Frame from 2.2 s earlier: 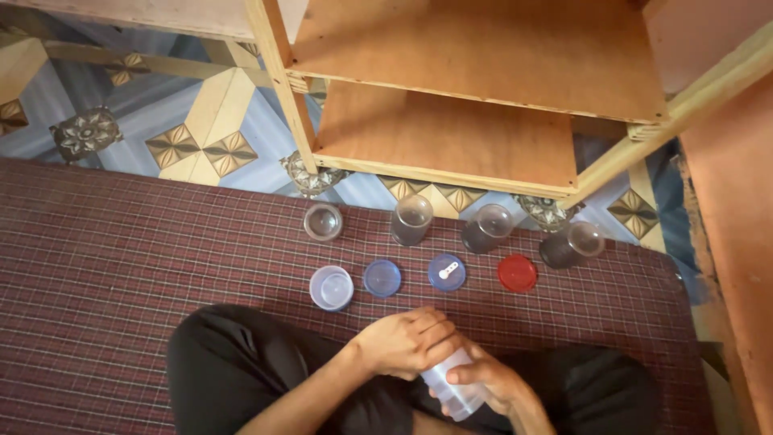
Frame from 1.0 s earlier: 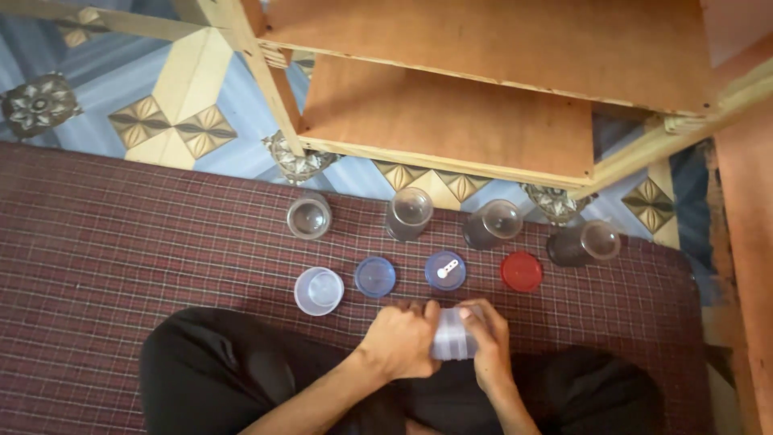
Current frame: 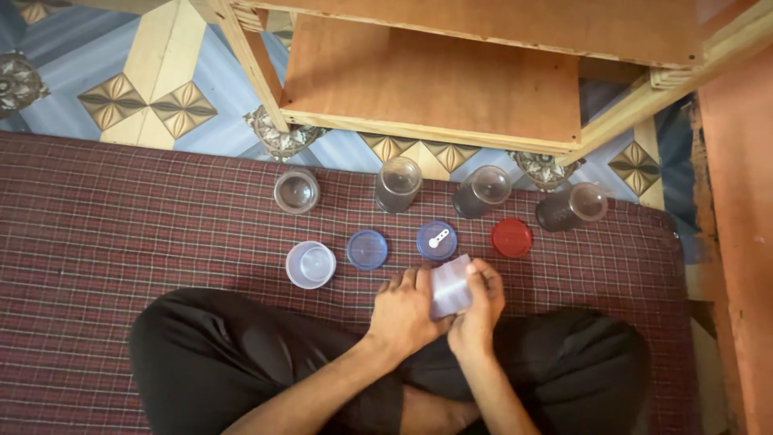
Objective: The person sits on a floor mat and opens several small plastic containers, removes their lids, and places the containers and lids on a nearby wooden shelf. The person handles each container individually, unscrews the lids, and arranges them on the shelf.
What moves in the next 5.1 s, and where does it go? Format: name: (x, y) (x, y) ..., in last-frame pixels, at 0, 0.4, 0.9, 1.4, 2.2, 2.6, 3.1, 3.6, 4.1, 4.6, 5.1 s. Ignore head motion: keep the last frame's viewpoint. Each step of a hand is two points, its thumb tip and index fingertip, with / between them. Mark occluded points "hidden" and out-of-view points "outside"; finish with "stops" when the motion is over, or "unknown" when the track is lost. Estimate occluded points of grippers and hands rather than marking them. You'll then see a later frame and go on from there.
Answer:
translucent plastic container: (443, 294) (444, 316) (444, 319) (437, 323) (445, 320) (445, 323) (445, 321) (455, 309) (445, 317) (445, 318) (449, 307)
translucent plastic container: (457, 283) (458, 289) (457, 294) (451, 297) (457, 296) (457, 299) (459, 295) (468, 291) (458, 295) (458, 296) (463, 289)
translucent plastic container: (466, 272) (469, 274) (468, 278) (460, 281) (468, 281) (468, 284) (471, 281) (483, 275) (471, 280) (470, 280) (478, 274)
left hand: (447, 316)/(427, 268) (440, 288)/(435, 276) (437, 297)/(433, 288) (424, 289)/(423, 282) (436, 300)/(430, 282) (434, 301)/(427, 288) (439, 301)/(427, 289) (438, 294)/(432, 277) (435, 295)/(432, 283) (439, 297)/(433, 285) (440, 292)/(431, 277)
right hand: (475, 271)/(479, 264) (467, 268)/(479, 256) (457, 270)/(472, 256) (447, 277)/(467, 263) (451, 279)/(479, 259) (450, 281)/(477, 259) (451, 278)/(482, 260) (472, 270)/(500, 261) (453, 277)/(484, 261) (454, 278)/(485, 262) (467, 273)/(494, 263)

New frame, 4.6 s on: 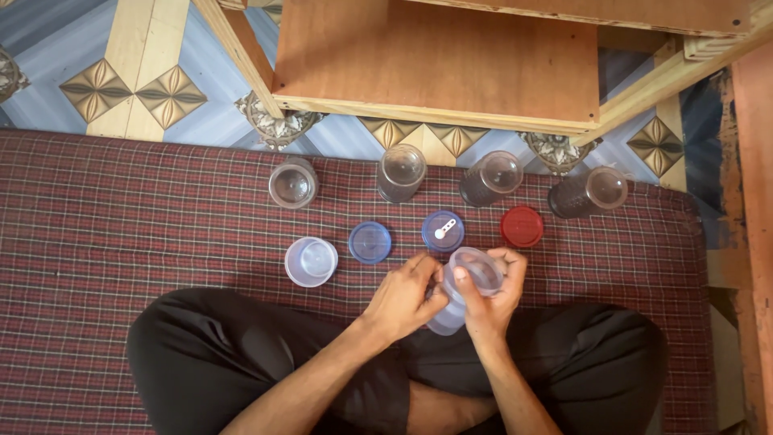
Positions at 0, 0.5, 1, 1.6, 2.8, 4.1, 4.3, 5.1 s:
translucent plastic container: (448, 312) (453, 301) (450, 308) (449, 310) (450, 311) (455, 293) (455, 293) (452, 283)
translucent plastic container: (461, 289) (467, 282) (465, 287) (462, 288) (462, 286) (474, 275) stops
translucent plastic container: (475, 272) (483, 266) (479, 272) (475, 271) (475, 269) (491, 258) stops
left hand: (442, 290)/(436, 278) (443, 285)/(433, 270) (442, 285)/(435, 277) (441, 285)/(434, 276) (439, 287)/(436, 278) (430, 253)/(430, 264) (431, 255)/(432, 262) (466, 320)/(440, 251)
right hand: (458, 270)/(491, 253) (472, 265)/(500, 254) (462, 269)/(494, 253) (456, 270)/(491, 252) (460, 267)/(496, 254) (506, 252)/(512, 250) (508, 251)/(510, 251) (485, 257)/(507, 249)

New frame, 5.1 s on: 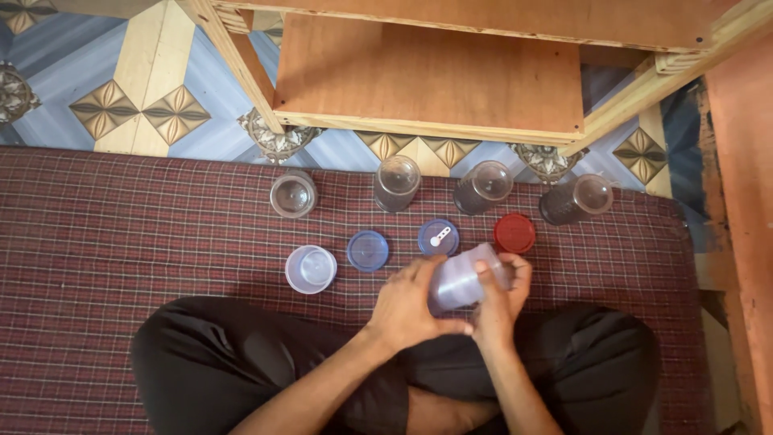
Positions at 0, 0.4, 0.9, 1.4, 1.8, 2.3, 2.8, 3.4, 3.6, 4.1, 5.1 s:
translucent plastic container: (451, 289) (445, 299) (442, 328) (462, 328) (450, 298) (413, 273) (412, 278) stops
translucent plastic container: (469, 277) (456, 286) (459, 305) (480, 308) (475, 282) (494, 278) (464, 284) (456, 298) (462, 299) (463, 317) (424, 273)
translucent plastic container: (488, 266) (469, 273) (476, 284) (500, 284) (506, 264) (522, 263) (494, 271) (488, 286) (493, 286) (493, 300) (511, 260)
left hand: (465, 325)/(438, 258) (448, 329)/(430, 276) (444, 341)/(462, 311) (454, 315)/(483, 338) (452, 325)/(435, 274) (414, 300)/(415, 242) (453, 332)/(442, 251) (451, 327)/(447, 266) (459, 331)/(449, 273) (459, 357)/(470, 319) (437, 308)/(434, 253)
right hand: (482, 264)/(504, 256) (449, 278)/(470, 253) (477, 307)/(473, 262) (514, 310)/(500, 256) (505, 262)/(520, 248) (537, 258)/(530, 247) (489, 268)/(501, 252) (466, 295)/(492, 250) (471, 294)/(491, 253) (479, 323)/(489, 257) (524, 268)/(538, 240)

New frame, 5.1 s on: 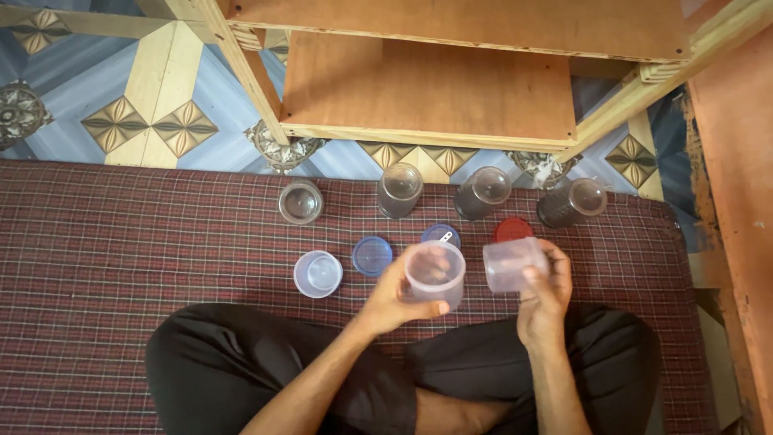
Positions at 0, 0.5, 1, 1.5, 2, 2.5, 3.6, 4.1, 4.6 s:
translucent plastic container: (434, 275) (406, 243) (394, 241) (403, 241) (418, 234) stops
translucent plastic container: (515, 265) (482, 279) (487, 284) (487, 284) (487, 284) (487, 284) (458, 283) (437, 289) (433, 290)
red plastic lid: (513, 231) (513, 231) (513, 231) (513, 231) (518, 235) (517, 230) (492, 278) (471, 289) (465, 289)
left hand: (447, 310)/(442, 257) (413, 270)/(400, 210) (405, 263)/(385, 209) (405, 267)/(390, 218) (408, 258)/(396, 224) (413, 255)/(404, 233) (467, 324)/(449, 252) (448, 323)/(450, 262) (441, 323)/(447, 263)
right hand: (528, 271)/(540, 244) (468, 296)/(493, 248) (481, 284)/(512, 246) (520, 268)/(544, 246) (526, 245)/(534, 228) (498, 246)/(535, 219) (482, 303)/(482, 261) (459, 326)/(464, 263) (451, 324)/(458, 262)

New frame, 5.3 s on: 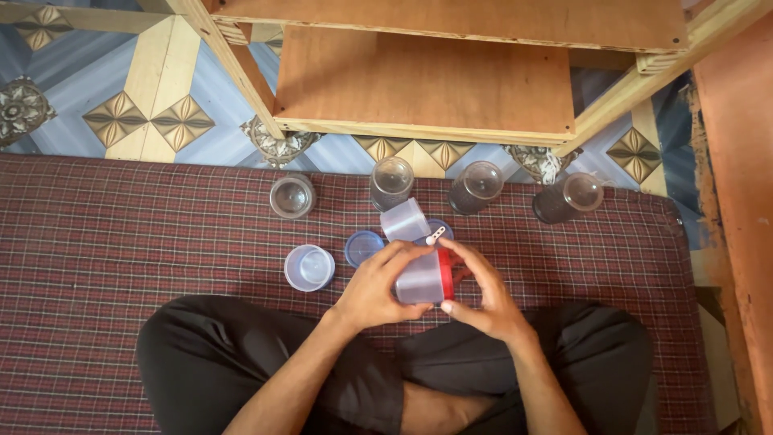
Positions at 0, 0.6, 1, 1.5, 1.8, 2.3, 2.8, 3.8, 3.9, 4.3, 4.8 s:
translucent plastic container: (419, 278) (422, 277) (430, 278) (429, 277) (431, 277) (584, 169) outside (644, 10) stops
red plastic lid: (446, 274) (448, 272) (453, 276) (449, 266) (451, 270) (602, 154) outside outside stops
small white plastic spoon: (436, 234) (436, 234) (436, 234) (436, 234) (436, 234) (436, 234) (436, 234) (442, 231) (441, 232) (442, 248) (427, 267)
left hand: (428, 307)/(431, 249) (428, 308)/(432, 251) (427, 307)/(437, 252) (433, 302)/(427, 246) (441, 304)/(422, 242) (432, 285)/(423, 248) (424, 283)/(421, 253) (424, 313)/(424, 257) stops
right hand: (444, 304)/(447, 246) (448, 297)/(449, 248) (448, 269)/(447, 268) (446, 278)/(449, 261) (435, 291)/(456, 247) (551, 177)/(624, 143) (606, 25)/(668, 3) (434, 245)/(448, 219) (435, 245)/(445, 221) (431, 249)/(443, 245) (432, 273)/(437, 264)

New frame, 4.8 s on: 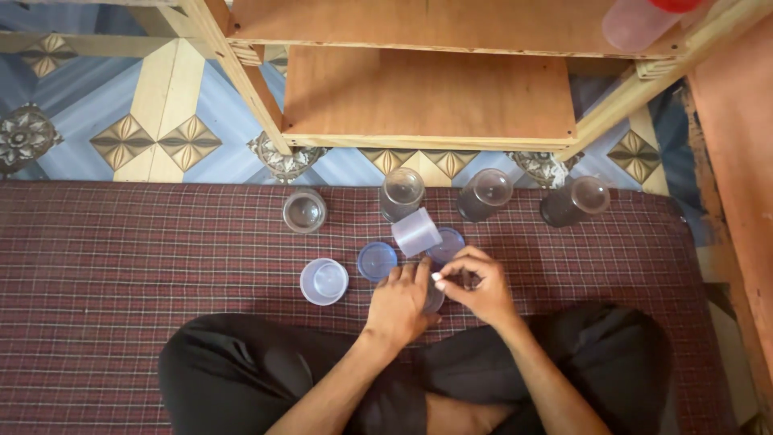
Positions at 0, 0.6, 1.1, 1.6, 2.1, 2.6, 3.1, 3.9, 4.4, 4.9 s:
translucent plastic container: (430, 294) (426, 294) (429, 291) (449, 290) (448, 283) (450, 290) (451, 292) (448, 285) stops
blue plastic lid: (446, 244) (448, 247) (486, 270) (467, 286) (473, 281) (480, 286) (484, 290) (473, 283) stops
left hand: (435, 321)/(426, 258) (430, 319)/(424, 258) (419, 315)/(427, 264) (449, 316)/(449, 263) (457, 311)/(453, 253) (461, 320)/(459, 258) (460, 320)/(460, 261) (465, 317)/(455, 255) stops
right hand: (442, 284)/(446, 275) (438, 273)/(461, 225) (481, 289)/(493, 247) (467, 315)/(469, 261) (473, 310)/(475, 256) (483, 320)/(473, 263) (483, 315)/(474, 270) (477, 314)/(474, 253) (475, 316)/(474, 254) (472, 316)/(467, 258)

